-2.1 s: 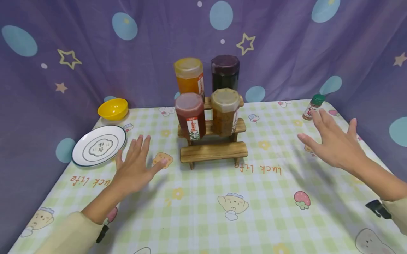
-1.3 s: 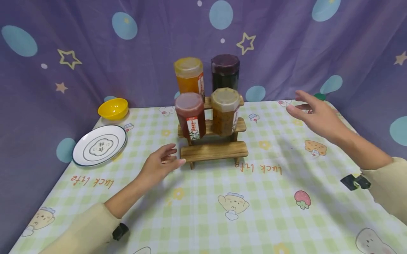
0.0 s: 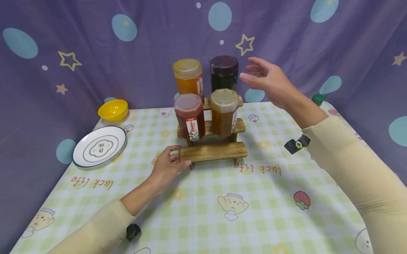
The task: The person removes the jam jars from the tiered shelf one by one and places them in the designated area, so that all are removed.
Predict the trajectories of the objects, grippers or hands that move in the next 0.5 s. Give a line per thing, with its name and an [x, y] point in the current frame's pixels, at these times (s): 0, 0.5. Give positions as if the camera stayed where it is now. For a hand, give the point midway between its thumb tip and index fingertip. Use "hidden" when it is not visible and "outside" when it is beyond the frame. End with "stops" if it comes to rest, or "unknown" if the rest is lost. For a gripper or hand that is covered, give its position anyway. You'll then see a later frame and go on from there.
right hand: [239, 67] [218, 64]

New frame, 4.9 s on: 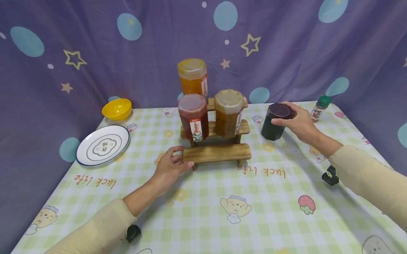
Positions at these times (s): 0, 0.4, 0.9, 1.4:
right hand: [270, 112] [276, 99] [261, 68] [221, 64]

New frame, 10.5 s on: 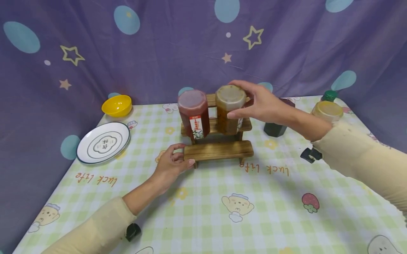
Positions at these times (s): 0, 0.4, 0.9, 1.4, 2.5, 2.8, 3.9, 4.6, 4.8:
yellow-brown jam jar: [230, 110] [230, 110] [243, 112] [262, 110] [290, 125] [291, 131] [285, 144] [284, 149] [284, 149]
right hand: [222, 100] [223, 101] [237, 101] [258, 101] [291, 114] [292, 121] [286, 134] [291, 128] [291, 120]

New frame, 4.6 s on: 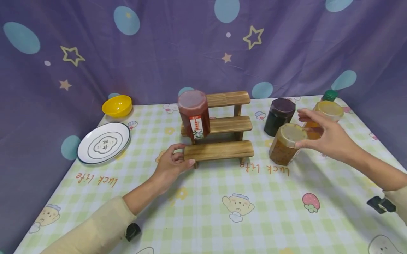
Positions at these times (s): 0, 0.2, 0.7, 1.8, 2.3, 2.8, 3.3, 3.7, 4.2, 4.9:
red jam jar: [194, 114] [194, 114] [194, 114] [194, 114] [194, 114] [195, 114] [195, 115] [194, 113] [210, 100] [251, 105]
right hand: [291, 128] [291, 119] [265, 115] [208, 114] [194, 106] [187, 104] [188, 104] [187, 103] [204, 90] [249, 94]

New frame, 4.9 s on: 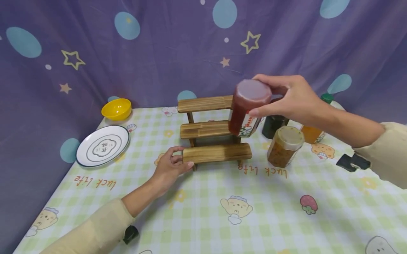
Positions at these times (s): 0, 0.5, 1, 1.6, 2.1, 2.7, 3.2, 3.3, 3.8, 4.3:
red jam jar: [249, 108] [279, 98] [308, 98] [341, 107] [340, 124] [332, 137] [326, 144] [325, 144] stops
right hand: [246, 97] [284, 88] [313, 88] [343, 96] [339, 115] [337, 128] [333, 134] [332, 135] [329, 135] [327, 134]

